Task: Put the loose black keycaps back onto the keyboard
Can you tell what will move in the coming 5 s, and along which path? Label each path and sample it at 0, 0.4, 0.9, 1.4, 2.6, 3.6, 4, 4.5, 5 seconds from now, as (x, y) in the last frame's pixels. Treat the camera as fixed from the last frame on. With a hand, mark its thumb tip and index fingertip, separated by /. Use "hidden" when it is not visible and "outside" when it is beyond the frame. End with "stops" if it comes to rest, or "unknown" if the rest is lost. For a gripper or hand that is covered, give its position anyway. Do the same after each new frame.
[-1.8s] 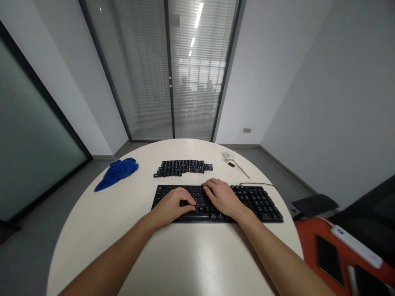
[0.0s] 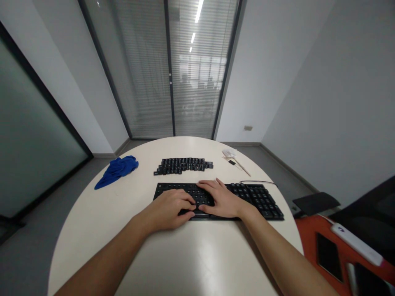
black keycap: (180, 172) (180, 172) (180, 172) (180, 172) (180, 172) (181, 171) (186, 173) (190, 197) (191, 203)
left hand: (193, 214)/(197, 212) (192, 216)/(197, 213) (192, 216)/(197, 214) (193, 211)/(195, 215) (183, 190)/(186, 192) (179, 174)/(181, 172) (184, 175)/(186, 175) (187, 198)/(191, 194) (188, 205)/(192, 202)
right hand: (201, 210)/(196, 186) (198, 202)/(194, 186) (198, 202)/(195, 186) (198, 203)/(195, 186) (199, 200)/(194, 186) stops

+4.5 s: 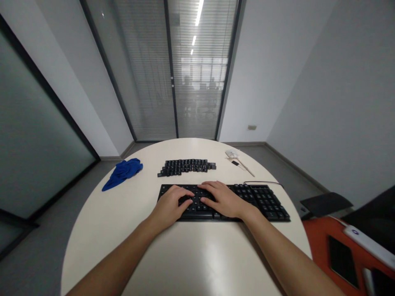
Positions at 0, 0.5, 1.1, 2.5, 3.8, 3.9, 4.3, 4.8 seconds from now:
black keycap: (179, 173) (179, 173) (179, 173) (179, 173) (179, 173) (179, 173) (182, 172) (187, 173)
left hand: (191, 199)/(195, 195) (191, 206)/(196, 203) (191, 208)/(195, 205) (189, 225)/(194, 214) (177, 178)/(179, 174) (177, 176)/(180, 172) (180, 174)/(182, 176) (186, 174)/(189, 173)
right hand: (202, 200)/(198, 187) (201, 200)/(195, 193) (200, 200)/(195, 196) (201, 221)/(195, 209) (200, 212)/(194, 210) (200, 212)/(194, 208) (201, 227)/(191, 197) (202, 219)/(193, 193)

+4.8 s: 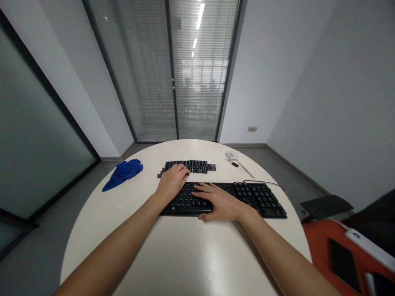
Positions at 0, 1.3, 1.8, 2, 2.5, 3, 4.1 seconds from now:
black keycap: (187, 174) (190, 200) (190, 200) (189, 201) (188, 202) (188, 201) hidden
left hand: (186, 175)/(189, 174) (188, 202)/(191, 204) (188, 202)/(192, 203) (187, 204)/(191, 203) (185, 214)/(189, 206) (185, 213)/(189, 207) (173, 183)/(175, 185)
right hand: (201, 221)/(192, 194) (202, 217)/(194, 193) (201, 218)/(194, 193) (201, 217)/(192, 196) (198, 216)/(190, 202) (196, 215)/(190, 202) (194, 213)/(191, 204)

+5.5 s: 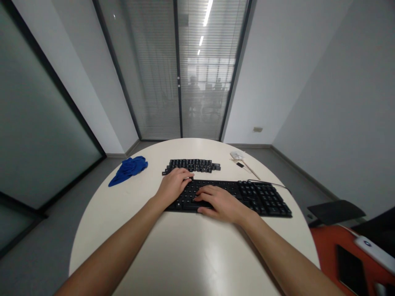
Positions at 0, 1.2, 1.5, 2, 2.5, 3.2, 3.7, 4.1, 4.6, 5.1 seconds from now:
black keycap: (191, 178) (188, 198) (188, 198) (188, 198) (188, 199) (188, 199) hidden hidden hidden hidden
left hand: (189, 179)/(193, 177) (187, 200)/(190, 198) (187, 201)/(190, 200) (187, 200)/(190, 196) (182, 207)/(190, 199) (182, 212)/(188, 205) (180, 187)/(181, 191) (172, 175)/(174, 172) (175, 174)/(179, 172) (178, 175)/(183, 175)

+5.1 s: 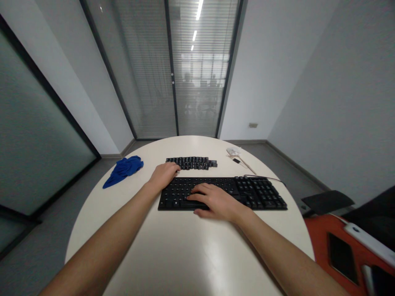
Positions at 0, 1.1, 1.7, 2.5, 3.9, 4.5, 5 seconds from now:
black keycap: (178, 171) (181, 197) (181, 196) (182, 198) hidden hidden hidden
left hand: (175, 173)/(180, 173) (180, 198)/(183, 199) (180, 198)/(184, 195) (180, 198)/(180, 203) (179, 192)/(178, 181) stops

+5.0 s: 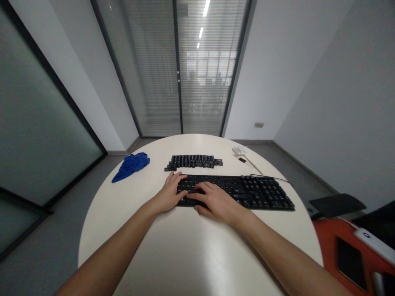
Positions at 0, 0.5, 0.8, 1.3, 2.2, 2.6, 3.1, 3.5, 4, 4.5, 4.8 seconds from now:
black keycap: (175, 169) (175, 169) (175, 169) (175, 169) (177, 171) (182, 168) (195, 187) (197, 189) (189, 188) (184, 195) (183, 195)
left hand: (185, 190)/(186, 178) (176, 176)/(177, 171) (170, 172)/(172, 169) (172, 171)/(177, 167) (175, 172)/(180, 172) (179, 169)/(184, 165) (193, 190)/(200, 180) (195, 192)/(200, 181) (186, 188)/(191, 184) (181, 197)/(185, 195) (182, 196)/(183, 198)
right hand: (197, 207)/(187, 196) (196, 208)/(188, 196) (197, 207)/(187, 196) (198, 207)/(190, 194) (199, 210)/(191, 194) (199, 212)/(192, 194) (198, 190)/(196, 186) (199, 192)/(194, 188) (199, 190)/(196, 187) (198, 192)/(195, 188) (198, 193)/(194, 189)

